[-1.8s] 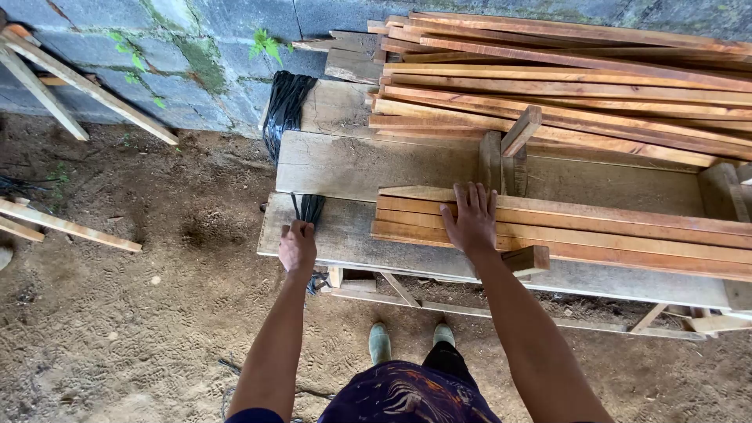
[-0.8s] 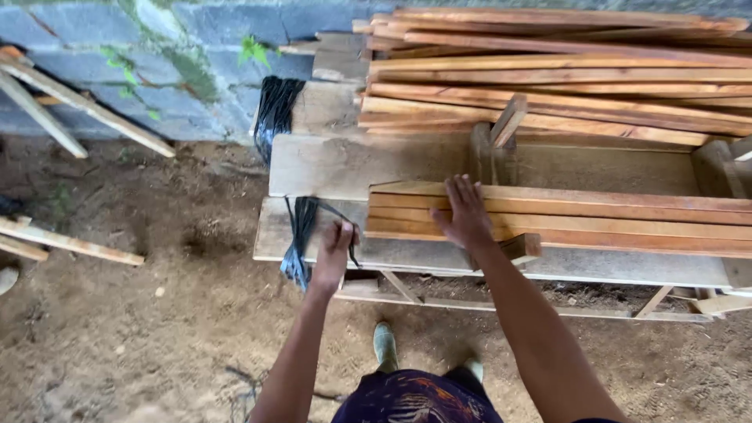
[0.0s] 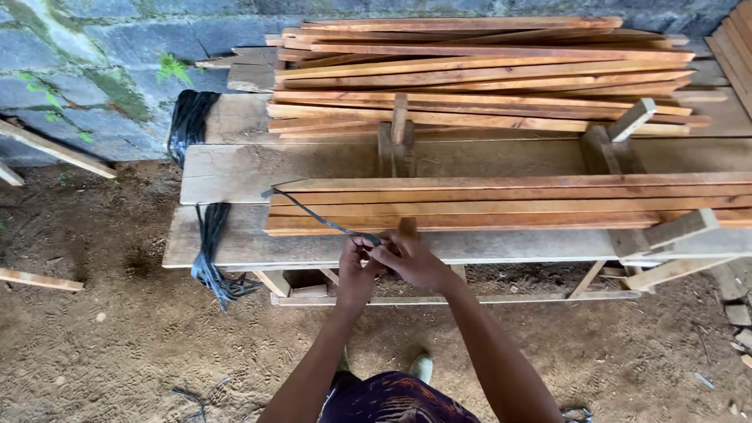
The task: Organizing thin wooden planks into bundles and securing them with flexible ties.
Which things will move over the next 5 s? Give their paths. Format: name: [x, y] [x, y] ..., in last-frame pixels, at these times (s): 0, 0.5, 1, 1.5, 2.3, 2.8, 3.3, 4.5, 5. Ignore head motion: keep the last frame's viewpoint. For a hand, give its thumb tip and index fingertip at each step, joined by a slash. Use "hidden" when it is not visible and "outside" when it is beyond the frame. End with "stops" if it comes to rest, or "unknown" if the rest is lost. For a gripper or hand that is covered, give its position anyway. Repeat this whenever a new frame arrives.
black plastic tie strip: [362, 237] [403, 254] [417, 219] [423, 181] [517, 162] [471, 169] [462, 169] [451, 181] [446, 183]
left hand: [388, 248]/[375, 247] [392, 245]/[397, 241] [383, 212]/[386, 208] [434, 180]/[432, 178] [464, 186]/[442, 170] [467, 188]/[442, 170] [466, 214]/[456, 215] [457, 229]/[455, 223] [433, 254]/[435, 247]
right hand: [376, 255]/[372, 242] [495, 270]/[487, 278] [565, 242]/[557, 244] [509, 197]/[514, 179] [496, 145]/[494, 147] [454, 163]/[456, 164] [456, 165]/[451, 167] [454, 185]/[461, 190] [443, 181]/[441, 178]

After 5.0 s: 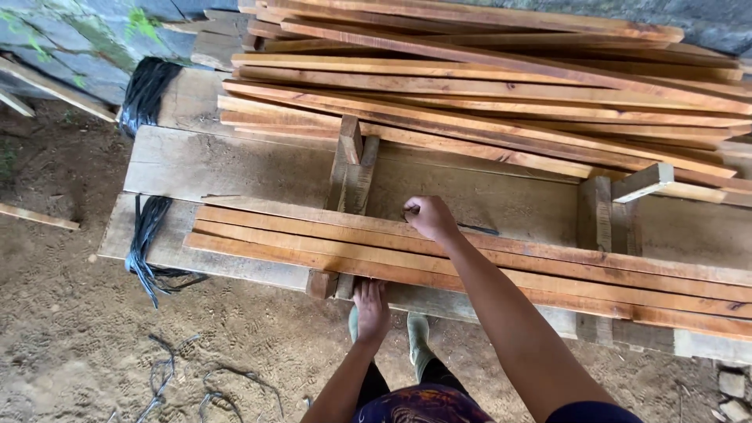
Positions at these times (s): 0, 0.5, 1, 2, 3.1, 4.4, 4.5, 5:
black plastic tie strip: [409, 217] [386, 290] [400, 255] [388, 243] [375, 234] [381, 235] [376, 239] [384, 236]
left hand: [380, 293]/[385, 286] [385, 308]/[391, 301] [369, 317]/[385, 306] [376, 269]/[377, 265] [389, 201]/[377, 214] [388, 205]/[385, 213] [388, 202]/[387, 214] [392, 207]/[385, 228]
right hand: [403, 218]/[404, 211] [412, 215]/[421, 222] [390, 265]/[389, 259] [397, 204]/[384, 199] [402, 194]/[403, 186] [403, 206]/[402, 210] [401, 210]/[397, 213] [398, 204]/[391, 194]

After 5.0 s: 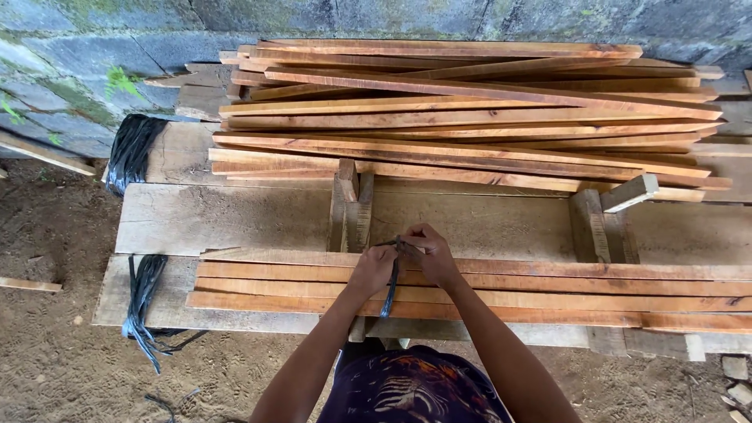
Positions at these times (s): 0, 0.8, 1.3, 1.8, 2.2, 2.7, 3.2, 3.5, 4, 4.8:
left hand: [397, 249]/[393, 271] [386, 237]/[388, 255] [367, 251]/[371, 258] [363, 238]/[368, 245] [390, 249]/[392, 265] [393, 259]/[396, 263] [387, 245]/[392, 264] [386, 240]/[392, 266] [397, 254]/[401, 270] [389, 217]/[388, 214]
right hand: [403, 246]/[396, 237] [405, 245]/[408, 253] [423, 240]/[429, 244] [396, 230]/[396, 240] [410, 210]/[411, 222] [400, 212]/[408, 218] [390, 214]/[395, 224] [389, 210]/[396, 219] [394, 221]/[405, 229] [409, 203]/[401, 213]

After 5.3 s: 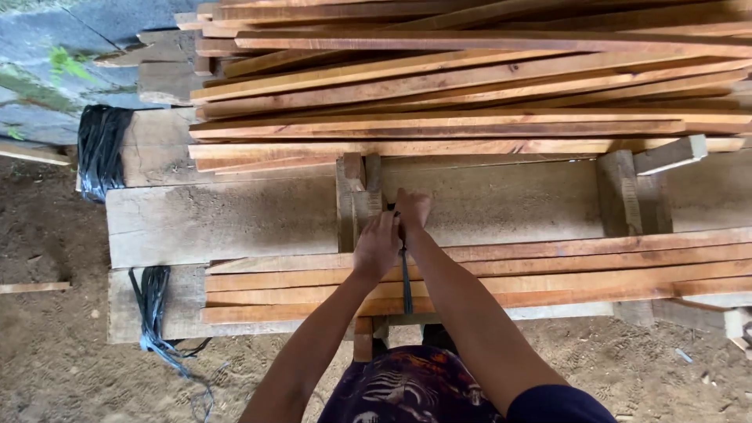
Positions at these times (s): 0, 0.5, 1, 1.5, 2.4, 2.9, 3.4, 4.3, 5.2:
black plastic tie strip: [405, 275] [411, 281] [411, 290] [408, 295] [412, 300] [417, 301] [410, 295] [413, 301] [410, 305]
left hand: [396, 222]/[394, 227] [392, 251]/[398, 271] [402, 256]/[409, 277] [393, 265]/[402, 287] [399, 268]/[402, 284] [408, 276]/[417, 292] [401, 268]/[403, 269] [382, 234]/[385, 248] [405, 265]/[403, 280]
right hand: [402, 192]/[405, 208] [393, 202]/[405, 208] [396, 210]/[399, 223] [399, 204]/[403, 219] [401, 209]/[404, 223] [400, 209]/[403, 226] [414, 205]/[416, 221] [421, 304]/[410, 275] [416, 301]/[406, 274]

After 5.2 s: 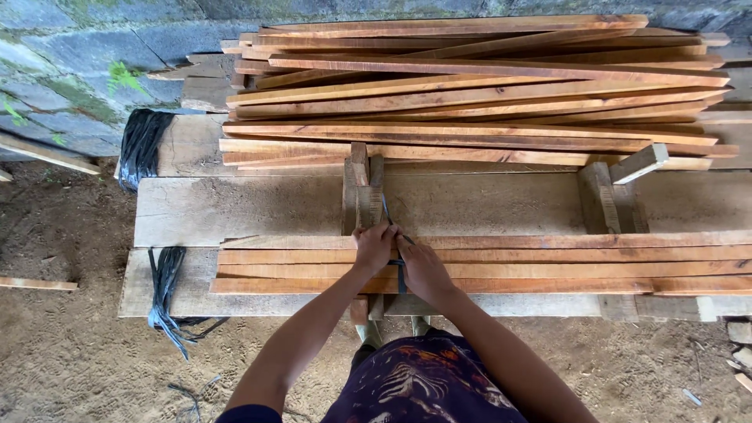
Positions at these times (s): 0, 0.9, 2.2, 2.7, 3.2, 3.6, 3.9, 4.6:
left hand: [397, 223]/[395, 239] [407, 229]/[396, 223] [400, 240]/[394, 236] [399, 239]/[383, 236] [398, 239]/[380, 243] [399, 238]/[381, 242] [399, 239]/[389, 237] [400, 241]/[398, 239]
right hand: [406, 263]/[399, 238] [422, 219]/[412, 206] [402, 241]/[397, 234] [403, 237]/[399, 230] [402, 236]/[400, 232] [398, 234]/[406, 242] [400, 235]/[405, 239] [405, 236]/[410, 236]

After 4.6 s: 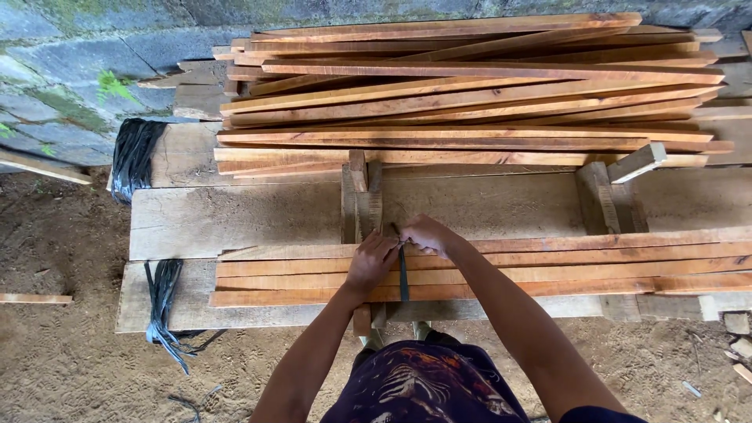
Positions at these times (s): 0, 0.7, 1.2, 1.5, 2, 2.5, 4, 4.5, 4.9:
bundle of thin wooden planks: [489, 268] [489, 268] [489, 268] [489, 268] [489, 268] [489, 260] [482, 271] [473, 271] [473, 271]
left hand: [399, 246]/[397, 245] [392, 243]/[391, 243] [393, 248]/[388, 259] [391, 248]/[386, 261] [378, 243]/[389, 241] [326, 222]/[319, 239] [314, 283]/[302, 245] [289, 308]/[282, 267] [167, 309]/[151, 309]
right hand: [404, 241]/[409, 241] [405, 228]/[414, 236] [397, 216]/[408, 230] [398, 218]/[407, 229] [408, 207]/[419, 211] [428, 220]/[439, 244] [308, 280]/[348, 240] [305, 309]/[332, 240] [304, 310]/[328, 241]

